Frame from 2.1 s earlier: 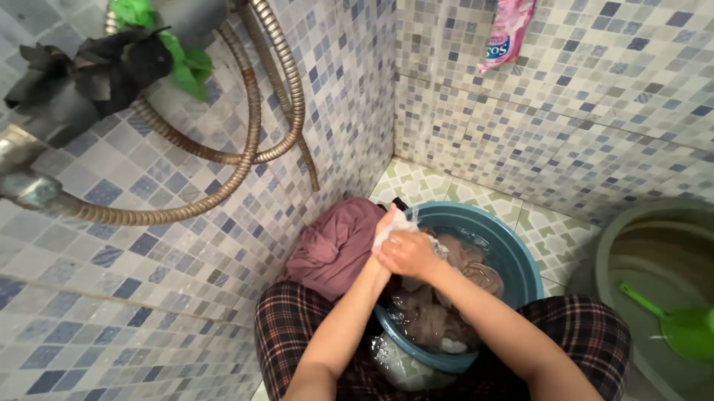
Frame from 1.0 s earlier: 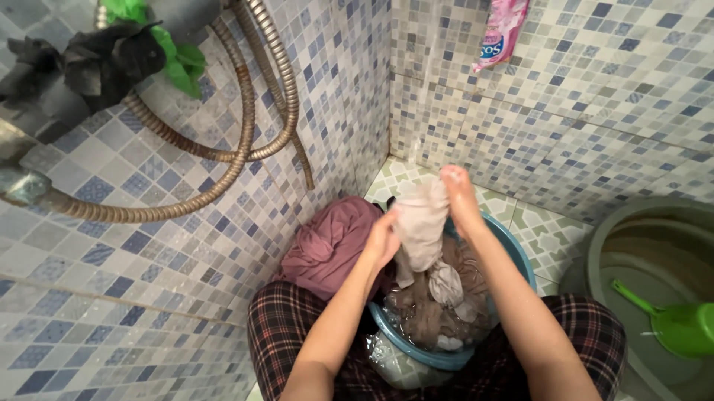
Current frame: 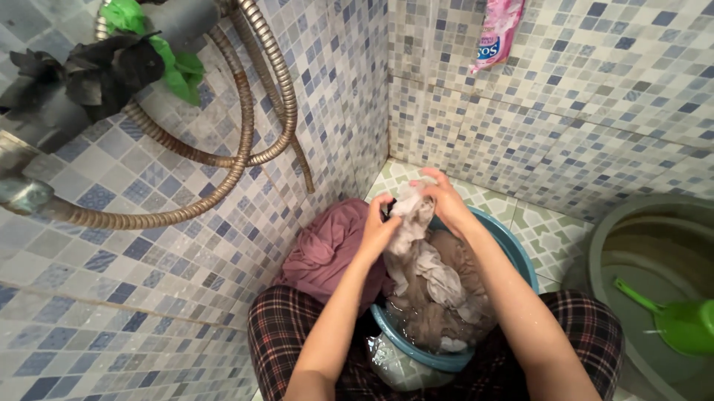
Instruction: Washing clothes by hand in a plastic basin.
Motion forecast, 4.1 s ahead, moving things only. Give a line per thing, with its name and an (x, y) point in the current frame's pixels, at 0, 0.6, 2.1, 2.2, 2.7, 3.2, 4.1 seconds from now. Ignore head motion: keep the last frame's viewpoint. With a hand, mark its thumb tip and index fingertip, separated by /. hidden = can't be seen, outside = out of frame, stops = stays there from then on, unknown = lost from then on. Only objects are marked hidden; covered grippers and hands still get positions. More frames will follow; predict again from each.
left hand: (398, 215)/(386, 203) (353, 191)/(373, 187) (397, 211)/(407, 204) (373, 197)/(390, 189) (392, 210)/(395, 220) (390, 203)/(392, 204) (388, 209)/(392, 221)
right hand: (428, 184)/(423, 168) (419, 198)/(417, 197) (460, 170)/(462, 160) (436, 184)/(438, 171) (382, 235)/(390, 236) (409, 210)/(415, 193) (379, 245)/(382, 241)

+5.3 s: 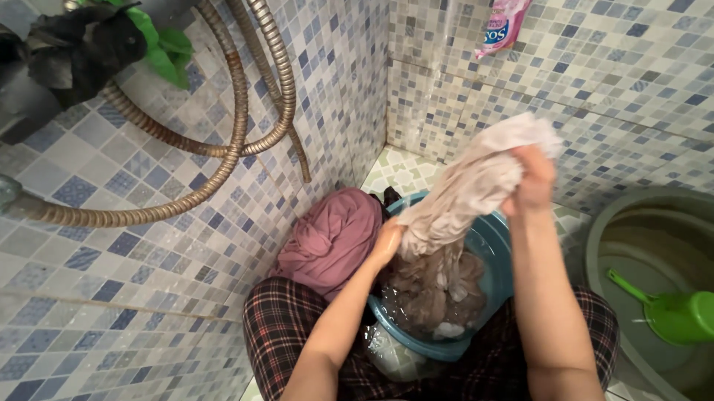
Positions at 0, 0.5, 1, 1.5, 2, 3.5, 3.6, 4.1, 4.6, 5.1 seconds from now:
brown and off-white garment: (446, 228) (420, 263) (419, 255) (419, 274) (418, 276) (426, 249) (418, 255) (421, 256) (440, 228) (423, 264)
left hand: (408, 227)/(409, 224) (380, 198)/(393, 200) (368, 196)/(376, 186) (384, 213)/(396, 213) (389, 203)/(401, 203) (382, 202)/(397, 200) (380, 201)/(396, 201) (408, 218)/(399, 197) (396, 211)/(395, 195) (388, 205)/(389, 181)
right hand: (515, 143)/(507, 128) (425, 228)/(425, 177) (423, 180)/(425, 181) (378, 223)/(385, 223) (386, 246)/(383, 208) (456, 203)/(457, 177) (442, 228)/(442, 181) (415, 224)/(411, 214) (490, 166)/(474, 149) (398, 231)/(404, 183)

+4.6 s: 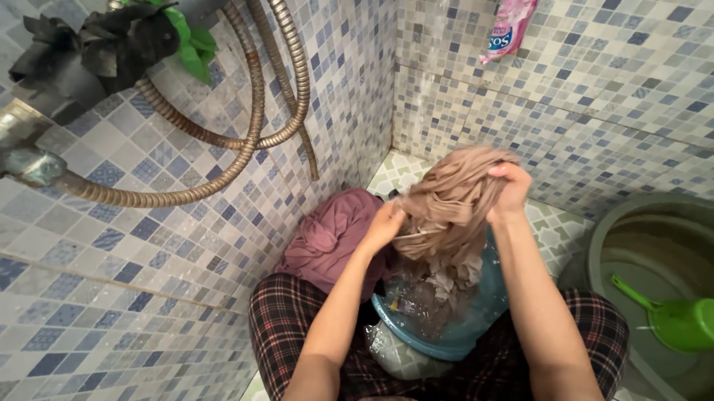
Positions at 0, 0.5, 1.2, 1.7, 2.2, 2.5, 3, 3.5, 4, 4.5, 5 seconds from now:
brown and off-white garment: (446, 228) (430, 263) (434, 272) (427, 263) (424, 263) (424, 262) (430, 266) stops
left hand: (404, 212)/(402, 196) (396, 205)/(397, 182) (382, 190)/(400, 201) (385, 192)/(401, 197) (386, 191)/(393, 183) (399, 199)/(393, 183) (387, 188)/(402, 192) (396, 190)/(411, 193) (405, 199)/(408, 202) (381, 203)/(374, 200) (374, 192)/(371, 189)
right hand: (498, 168)/(481, 151) (406, 230)/(412, 183) (383, 231)/(384, 229) (422, 179)/(419, 188) (412, 201)/(404, 182) (407, 195)/(404, 188) (409, 194)/(409, 197) (408, 186)/(413, 192) (404, 202)/(416, 182) (432, 195)/(427, 179) (416, 204)/(415, 206)

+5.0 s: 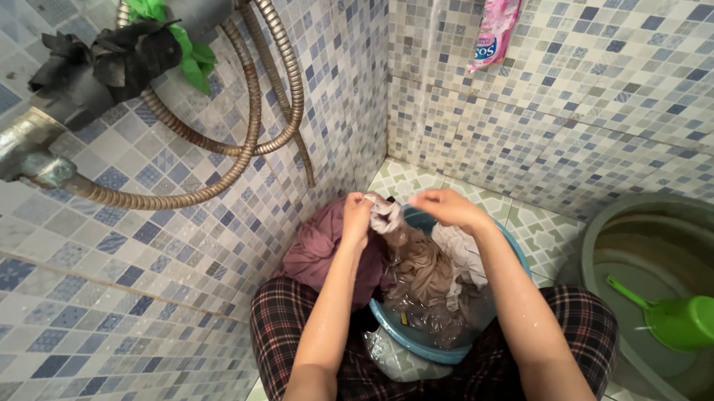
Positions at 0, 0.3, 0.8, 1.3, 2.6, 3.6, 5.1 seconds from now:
left hand: (371, 198)/(368, 196) (371, 198)/(369, 197) (373, 197)/(370, 196) (368, 197)/(366, 196) (356, 180)/(343, 174) (408, 217)/(411, 217) (398, 198)/(398, 184)
right hand: (413, 209)/(412, 211) (439, 168)/(419, 180) (453, 159)/(432, 170) (430, 199)/(426, 206) (454, 175)/(444, 183) (468, 181)/(463, 180) (494, 153)/(433, 153)

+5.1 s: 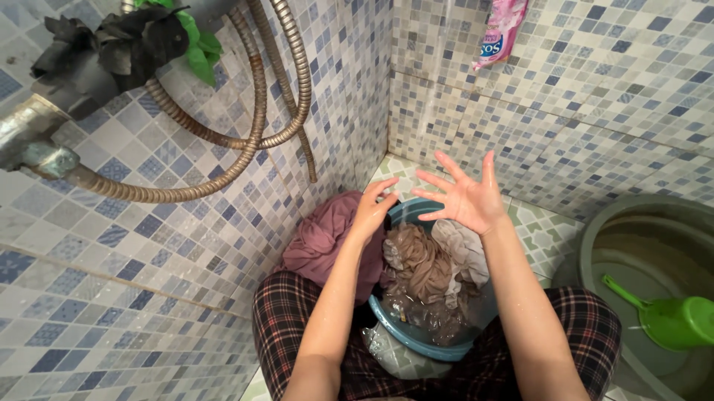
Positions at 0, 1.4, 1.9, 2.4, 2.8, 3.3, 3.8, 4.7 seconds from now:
left hand: (398, 195)/(398, 181) (405, 134)/(385, 85) (373, 105)/(408, 123) (378, 140)/(435, 162) (385, 190)/(405, 200) (381, 188)/(407, 195) (373, 175)/(414, 176) (403, 211)/(400, 217)
right hand: (494, 150)/(433, 150) (474, 152)/(466, 148) (457, 158)/(452, 153) (439, 175)/(427, 180) (386, 242)/(381, 246) (390, 262)/(382, 249) (387, 258)/(384, 244) (400, 267)/(400, 258)

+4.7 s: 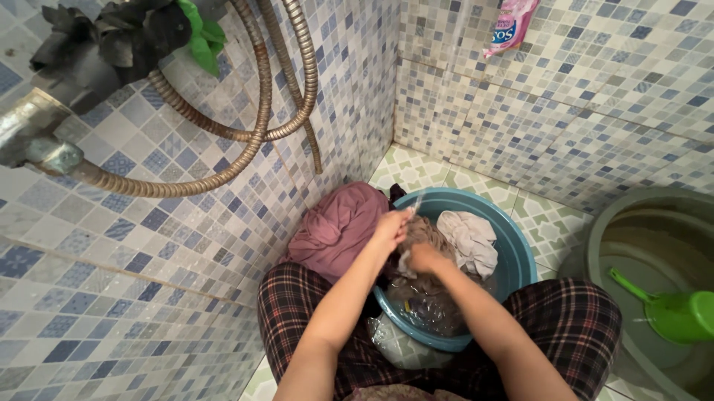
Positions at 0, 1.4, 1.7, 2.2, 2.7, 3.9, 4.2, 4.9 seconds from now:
left hand: (412, 209)/(409, 215) (392, 202)/(404, 203) (407, 210)/(407, 205) (380, 195)/(372, 197) (417, 212)/(419, 211) (409, 207)/(415, 215) (402, 232)/(396, 210) (384, 191)/(393, 196)
right hand: (408, 265)/(408, 256) (428, 191)/(426, 186) (430, 200)/(418, 172) (436, 188)/(436, 174) (436, 189)/(434, 181) (421, 199)/(424, 191) (433, 178)/(432, 164) (398, 202)/(403, 198)

